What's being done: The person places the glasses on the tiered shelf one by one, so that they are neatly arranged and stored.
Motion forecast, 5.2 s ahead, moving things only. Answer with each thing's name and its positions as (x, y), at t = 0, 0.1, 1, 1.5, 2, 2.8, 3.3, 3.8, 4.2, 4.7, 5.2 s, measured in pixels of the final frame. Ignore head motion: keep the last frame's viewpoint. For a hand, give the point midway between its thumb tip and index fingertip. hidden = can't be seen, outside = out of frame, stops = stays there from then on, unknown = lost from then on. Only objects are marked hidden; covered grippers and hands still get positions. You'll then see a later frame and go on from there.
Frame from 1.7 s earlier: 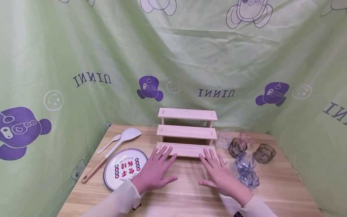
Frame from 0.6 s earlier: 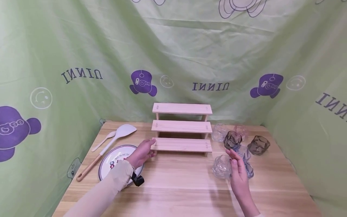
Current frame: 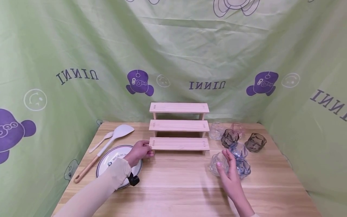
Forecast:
clear faceted glass: (219, 165) (219, 165) (213, 161) (210, 161) (200, 146) (162, 99) stops
dark blue faceted glass: (243, 169) (243, 169) (243, 169) (243, 169) (243, 169) (243, 169) (243, 169) (243, 169) (243, 169) (243, 169) (230, 167)
right hand: (223, 157) (221, 157) (217, 161) (211, 161) (202, 145) (162, 97) (159, 98) (166, 98) (203, 117) (241, 154) (233, 163)

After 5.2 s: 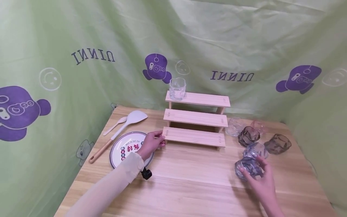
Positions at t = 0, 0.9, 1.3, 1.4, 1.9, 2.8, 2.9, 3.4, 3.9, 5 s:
dark blue faceted glass: (248, 168) (237, 165) (234, 162) (232, 158) (219, 120) (201, 91) stops
light blue faceted glass: (256, 152) (256, 152) (256, 152) (256, 152) (256, 152) (256, 152) (256, 152) (256, 152) (256, 152) (245, 154)
right hand: (251, 164) (238, 165) (235, 160) (234, 156) (220, 119) (200, 88) (200, 88) (211, 92) (256, 140) (251, 153)

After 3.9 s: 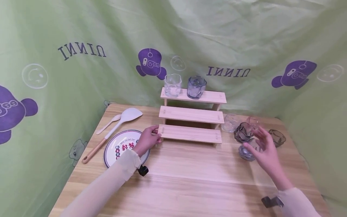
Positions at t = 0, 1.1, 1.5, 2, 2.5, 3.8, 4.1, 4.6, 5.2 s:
light blue faceted glass: (249, 151) (242, 151) (240, 151) (239, 151) (237, 140) (220, 90) stops
right hand: (252, 136) (247, 149) (246, 150) (242, 149) (239, 138) (223, 85) (235, 96) (253, 125) (247, 132)

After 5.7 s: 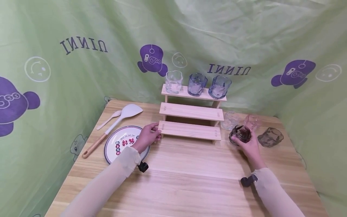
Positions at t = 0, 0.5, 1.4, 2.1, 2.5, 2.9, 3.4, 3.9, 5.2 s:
dark smoky faceted glass: (240, 135) (240, 136) (210, 115) (174, 105) stops
right hand: (240, 133) (241, 133) (207, 112) (171, 102) (172, 101) (175, 103) (221, 116) (236, 114) (233, 124)

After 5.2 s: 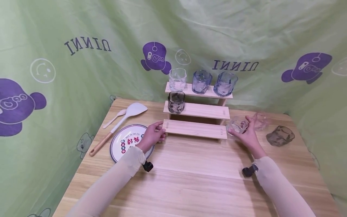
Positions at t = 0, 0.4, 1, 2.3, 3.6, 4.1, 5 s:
clear faceted glass: (237, 125) (237, 127) (243, 121) (201, 105) stops
smoky brown faceted glass: (280, 136) (280, 136) (280, 136) (280, 136) (280, 137) (270, 138) (265, 136)
right hand: (240, 123) (238, 124) (242, 116) (199, 103) (284, 135) (273, 135) (266, 132)

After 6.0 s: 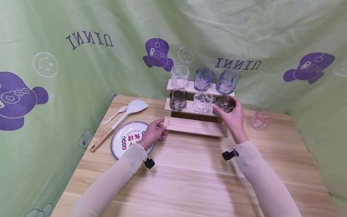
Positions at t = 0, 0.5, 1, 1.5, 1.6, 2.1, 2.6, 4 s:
pink faceted glass: (260, 121) (260, 121) (260, 121) (260, 121) (260, 121) (259, 121) (255, 125) (213, 128)
right hand: (223, 102) (227, 106) (236, 104) (266, 107) (268, 109) (261, 119) (257, 122) (211, 126)

